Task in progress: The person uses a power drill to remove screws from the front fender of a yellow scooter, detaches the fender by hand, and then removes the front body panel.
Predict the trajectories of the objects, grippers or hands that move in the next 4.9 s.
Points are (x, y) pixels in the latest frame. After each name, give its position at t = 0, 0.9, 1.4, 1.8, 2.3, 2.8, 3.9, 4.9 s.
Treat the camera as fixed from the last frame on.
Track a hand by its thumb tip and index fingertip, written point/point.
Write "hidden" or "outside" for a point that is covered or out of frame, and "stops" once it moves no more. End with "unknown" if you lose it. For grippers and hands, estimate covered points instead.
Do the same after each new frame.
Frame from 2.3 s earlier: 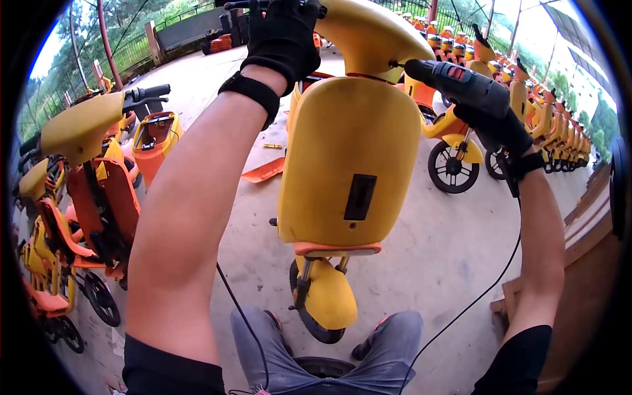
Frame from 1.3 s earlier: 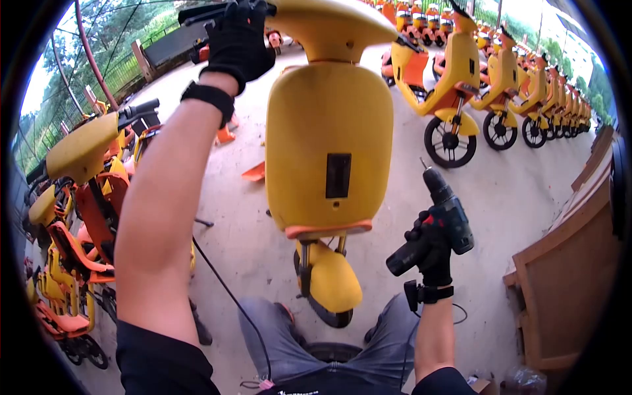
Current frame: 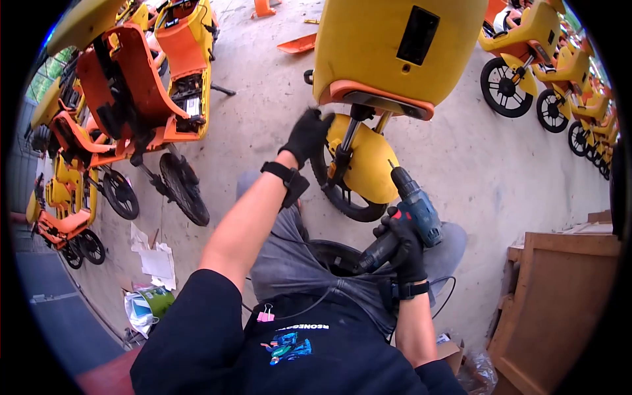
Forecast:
blue cordless drill: (416, 212) (375, 201) (332, 209) (328, 208) (330, 202) (325, 196) (326, 200) (330, 216)
left hand: (333, 113)/(326, 116) (335, 176)/(336, 186) (330, 210)/(338, 199) (323, 212)/(330, 198) (325, 209)/(324, 186) (318, 204)/(316, 185) (319, 201)/(320, 186) (337, 174)/(342, 181)
right hand: (393, 219)/(391, 210) (361, 221)/(367, 210) (336, 228)/(345, 207) (326, 226)/(334, 209) (322, 223)/(333, 206) (312, 219)/(325, 202) (316, 222)/(329, 207) (324, 228)/(336, 213)

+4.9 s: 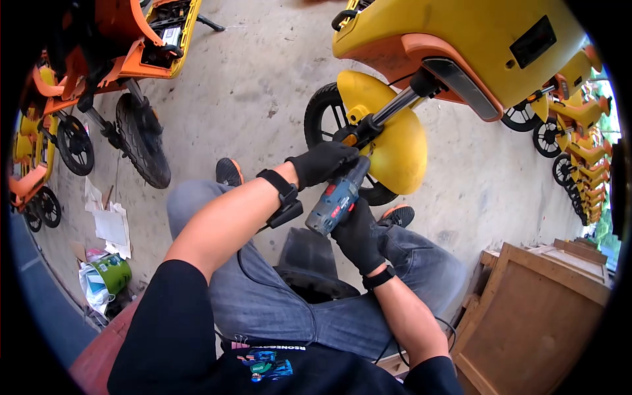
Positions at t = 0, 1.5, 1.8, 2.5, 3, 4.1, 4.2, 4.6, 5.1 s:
blue cordless drill: (338, 200) (439, 197) (439, 186) (439, 192) (355, 192) (317, 154) (318, 153) (320, 143) (320, 139)
left hand: (356, 149)/(357, 158) (312, 215)/(313, 218) (311, 222)/(313, 224) (333, 190)/(333, 194) (317, 155)/(335, 155) (314, 159)/(316, 150) (313, 160)/(315, 150) (313, 161)/(308, 138) (307, 157)/(307, 130)
right hand: (329, 216)/(345, 198) (410, 201)/(418, 188) (410, 190)/(418, 181) (410, 196)/(416, 181) (345, 214)/(364, 181) (314, 184)/(326, 158) (312, 184)/(324, 155) (298, 173)/(314, 152) (290, 160)/(302, 144)

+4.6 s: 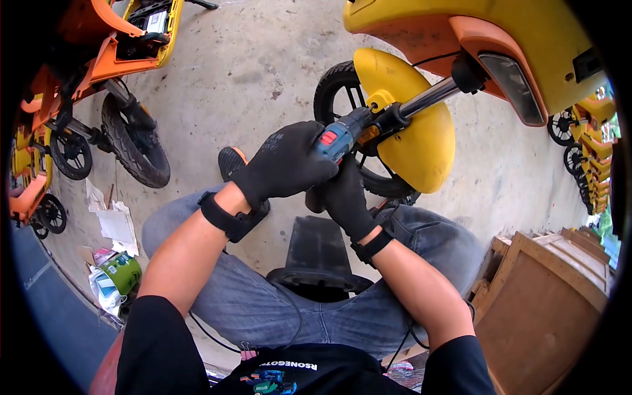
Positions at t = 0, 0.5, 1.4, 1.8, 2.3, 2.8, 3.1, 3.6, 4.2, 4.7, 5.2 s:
blue cordless drill: (338, 138) (338, 134) (336, 126) (322, 129) (327, 130) (321, 134) (317, 135) (316, 147) (421, 190) (514, 215) (502, 216)
left hand: (331, 165)/(323, 134) (325, 160)/(322, 125) (321, 140)/(314, 119) (315, 127)/(315, 124) (317, 131)/(315, 123) (311, 133)/(308, 126) (311, 135)/(306, 131) (324, 101)/(323, 116) (330, 101)/(330, 103) (314, 163)/(306, 164) (351, 196)/(352, 193)
right hand: (311, 173)/(330, 147) (303, 159)/(315, 137) (292, 156)/(307, 136) (299, 151)/(324, 143) (300, 150)/(319, 145) (297, 153)/(317, 146) (296, 153)/(318, 145) (298, 168)/(325, 153) (391, 202)/(391, 182) (514, 213)/(495, 189) (499, 224)/(483, 201)

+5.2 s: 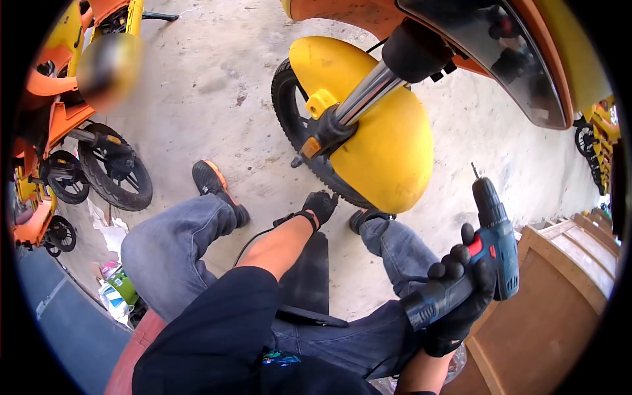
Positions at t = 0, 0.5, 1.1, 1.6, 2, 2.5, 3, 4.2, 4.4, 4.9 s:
blue cordless drill: (492, 252) (493, 251) (493, 258) (498, 246) (506, 242) (520, 249) (521, 254) (512, 245) (509, 254) (513, 259)
yellow scooter front fender with wheel: (373, 128) (373, 128) (373, 128) (373, 128) (373, 128) (373, 127) (353, 102) (311, 103) (312, 99) (291, 85)
left hand: (331, 202)/(333, 197) (327, 193)/(328, 192) (376, 235)/(366, 238) (323, 342)/(308, 331) (305, 320)/(298, 310) (378, 237)/(390, 214) (426, 179)/(422, 146) (313, 173)/(291, 124) (310, 179)/(251, 105) (262, 163)/(240, 69)
right hand: (485, 265)/(469, 227) (482, 272)/(464, 233) (473, 267)/(469, 235) (485, 244)/(474, 218) (493, 243)/(481, 218) (517, 241)/(509, 209) (527, 240)/(518, 214) (515, 233)/(501, 199) (514, 239)/(495, 220) (509, 252)/(501, 225)

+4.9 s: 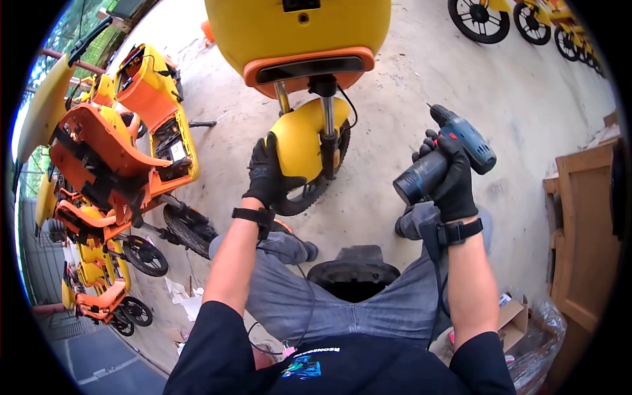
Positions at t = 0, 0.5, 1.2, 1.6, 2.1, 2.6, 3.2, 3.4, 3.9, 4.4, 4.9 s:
blue cordless drill: (459, 143) (479, 151) (446, 151) (479, 163) (451, 160) (365, 179) stops
right hand: (441, 138)/(432, 131) (465, 142)/(456, 132) (425, 168)/(428, 153) (461, 164)/(455, 152) (433, 173)/(431, 156) (349, 193)/(343, 186) (351, 192)/(341, 189) (352, 191)/(341, 187) (350, 191)/(339, 187) (344, 198)/(342, 192) (346, 197)/(343, 191)

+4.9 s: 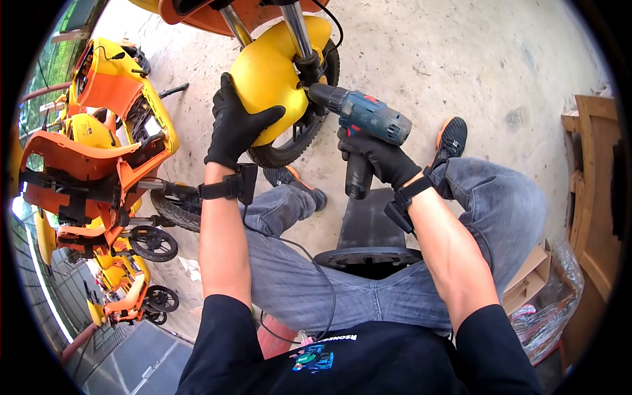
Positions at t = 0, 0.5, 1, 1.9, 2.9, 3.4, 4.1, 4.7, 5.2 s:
blue cordless drill: (369, 117) (373, 114) (386, 111) (388, 94) (383, 91) (381, 88) (386, 89) (399, 96) (423, 113)
left hand: (279, 112)/(228, 74) (279, 111)/(229, 73) (279, 111)/(225, 75) (283, 98)/(237, 62) (281, 100)/(241, 62) (282, 99)/(241, 61) (286, 98)/(251, 60) (281, 100)/(237, 59) (272, 97)/(239, 66)
right hand: (346, 138)/(342, 130) (354, 137)/(349, 122) (366, 132)/(359, 120) (364, 110)/(354, 104) (361, 100)/(347, 99) (364, 90)/(348, 93) (364, 95)/(358, 100) (377, 103)/(368, 105) (409, 122)/(407, 115)

